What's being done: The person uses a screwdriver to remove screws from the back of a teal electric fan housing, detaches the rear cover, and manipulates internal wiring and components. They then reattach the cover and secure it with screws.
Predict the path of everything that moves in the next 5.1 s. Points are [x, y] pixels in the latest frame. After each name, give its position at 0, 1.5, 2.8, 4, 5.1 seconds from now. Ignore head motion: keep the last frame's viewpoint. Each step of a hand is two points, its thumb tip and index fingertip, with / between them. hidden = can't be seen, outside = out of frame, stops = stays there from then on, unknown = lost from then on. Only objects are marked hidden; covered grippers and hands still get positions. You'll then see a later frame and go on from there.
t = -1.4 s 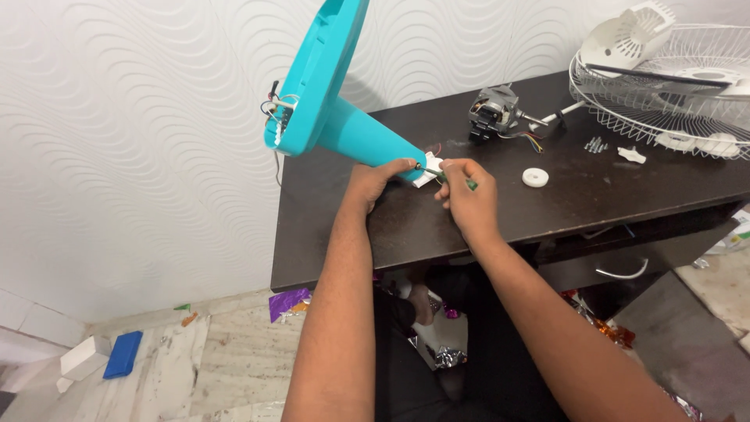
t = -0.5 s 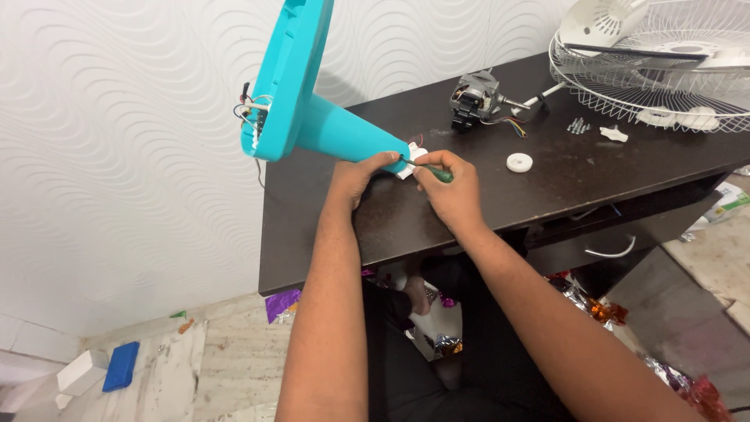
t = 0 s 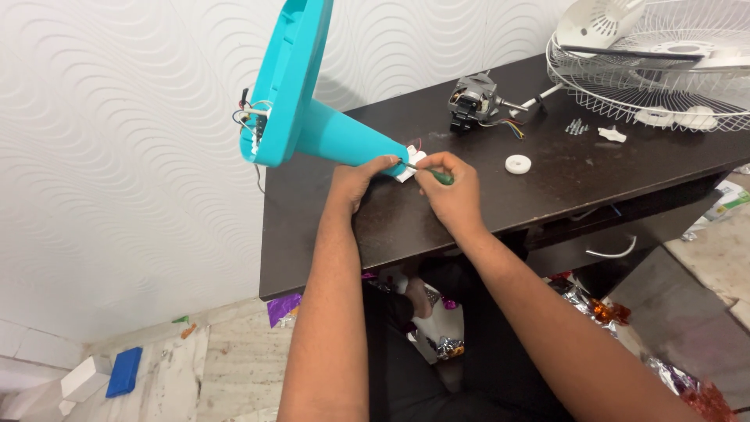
right hand: [418, 171]/[417, 166] [420, 165]/[415, 164] [388, 202]/[385, 182] [414, 213]/[417, 211] [571, 172]/[577, 158]

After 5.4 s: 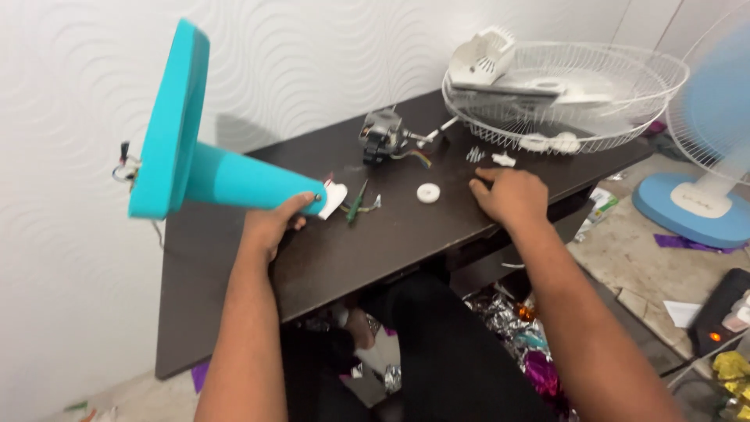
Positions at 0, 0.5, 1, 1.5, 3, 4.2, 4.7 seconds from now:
teal fan stand: [195, 164] [199, 169] [207, 160] [221, 168] [204, 168] [269, 196] [194, 163]
white plastic hinge bracket: [333, 198] [328, 202] [327, 206] hidden [324, 214] [324, 208] [317, 210]
right hand: [473, 185]/[481, 174] [353, 201]/[356, 196] [316, 214]/[322, 198] [318, 207]/[329, 203] [319, 202]/[330, 197] [319, 200]/[328, 194] [311, 201]/[316, 195]

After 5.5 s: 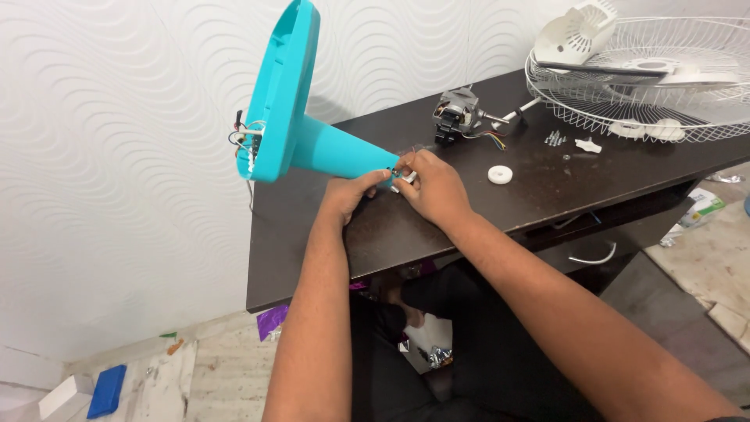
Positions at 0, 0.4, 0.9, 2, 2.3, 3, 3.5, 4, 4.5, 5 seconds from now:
teal fan stand: [300, 131] [298, 129] [283, 125] [291, 133] [292, 131] [295, 134] [300, 135] [297, 138] [284, 149] [299, 146]
right hand: [396, 182]/[401, 167] [396, 180]/[401, 168] [396, 175]/[395, 163] [401, 178]/[399, 168] [400, 178]/[398, 169] [407, 172]/[411, 159] [406, 174]/[406, 165] [410, 175]/[421, 151] [408, 186]/[406, 162] [406, 190]/[407, 162]

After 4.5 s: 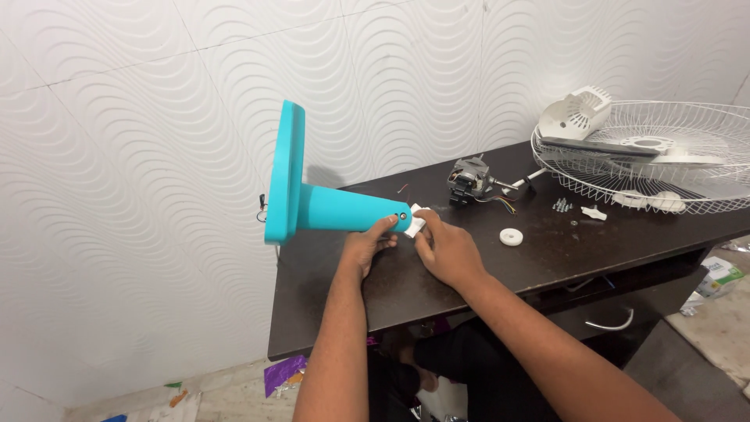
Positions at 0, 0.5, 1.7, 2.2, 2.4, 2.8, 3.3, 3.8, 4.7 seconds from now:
teal fan stand: [307, 199] [320, 197] [322, 191] [320, 187] [319, 188] [313, 187] [301, 184] stops
long metal bolt: hidden hidden hidden hidden [440, 228] [586, 222] stops
right hand: [419, 238]/[417, 216] [417, 242]/[418, 216] [418, 226]/[428, 220] [417, 224]/[429, 222] [424, 227]/[432, 223] [543, 229]/[538, 221] [587, 212]/[593, 211] [507, 222]/[512, 219] [391, 245]/[411, 201]

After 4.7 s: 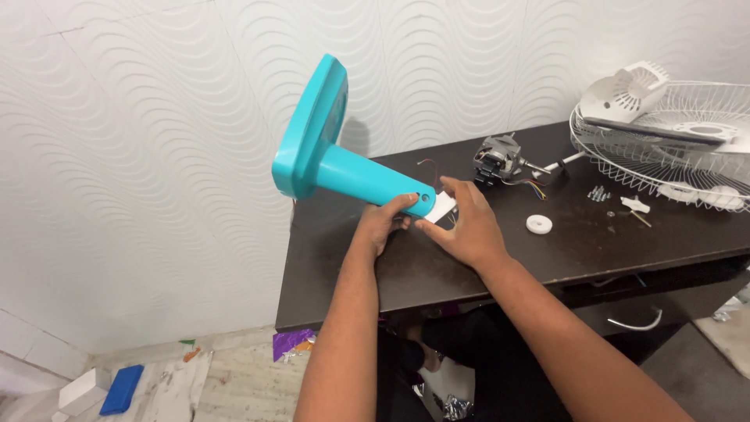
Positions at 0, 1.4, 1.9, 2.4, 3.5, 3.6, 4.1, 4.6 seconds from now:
teal fan stand: [330, 156] [340, 150] [345, 152] [345, 150] [324, 151] [325, 151] [340, 148] [346, 147]
white plastic hinge bracket: [441, 206] [444, 215] [446, 216] [445, 217] [453, 198] [458, 196] [476, 186] [497, 178]
left hand: [413, 196]/[413, 199] [413, 208]/[414, 203] [416, 211]/[417, 202] [414, 211]/[417, 204] [394, 191]/[394, 186] [397, 191]/[396, 187] [407, 200]/[409, 197] [410, 199]/[410, 196]
right hand: [420, 225]/[445, 179] [428, 231]/[441, 181] [427, 240]/[442, 178] [430, 233]/[435, 189] [435, 213]/[458, 175] [439, 209]/[469, 170] [452, 197]/[492, 176] [469, 186]/[515, 168]

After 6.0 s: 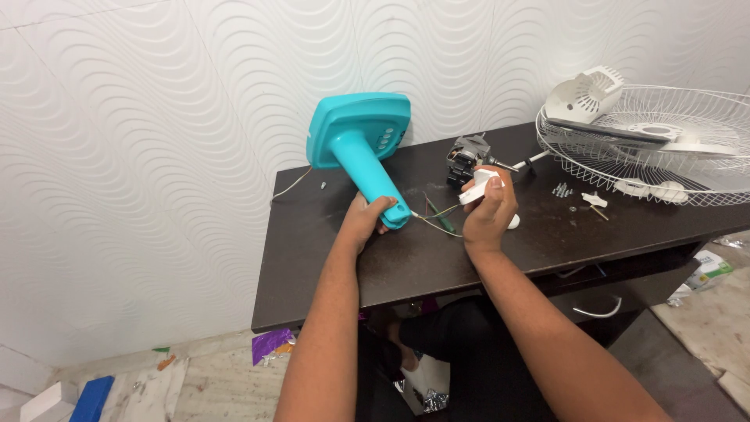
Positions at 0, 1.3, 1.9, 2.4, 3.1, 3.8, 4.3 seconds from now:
white plastic hinge bracket: [479, 186] [462, 234] [465, 236] [454, 261] [502, 207] [459, 196] [465, 197]
left hand: [392, 198]/[387, 195] [442, 242]/[460, 200] [441, 223]/[442, 220] [454, 220]/[433, 213] [355, 198]/[340, 179] [359, 195]/[331, 177] [357, 195]/[323, 182]
right hand: [499, 177]/[474, 172] [438, 247]/[469, 218] [453, 254]/[477, 227] [436, 286]/[464, 257] [515, 208]/[514, 203] [459, 196]/[473, 192] [497, 174]/[500, 176]

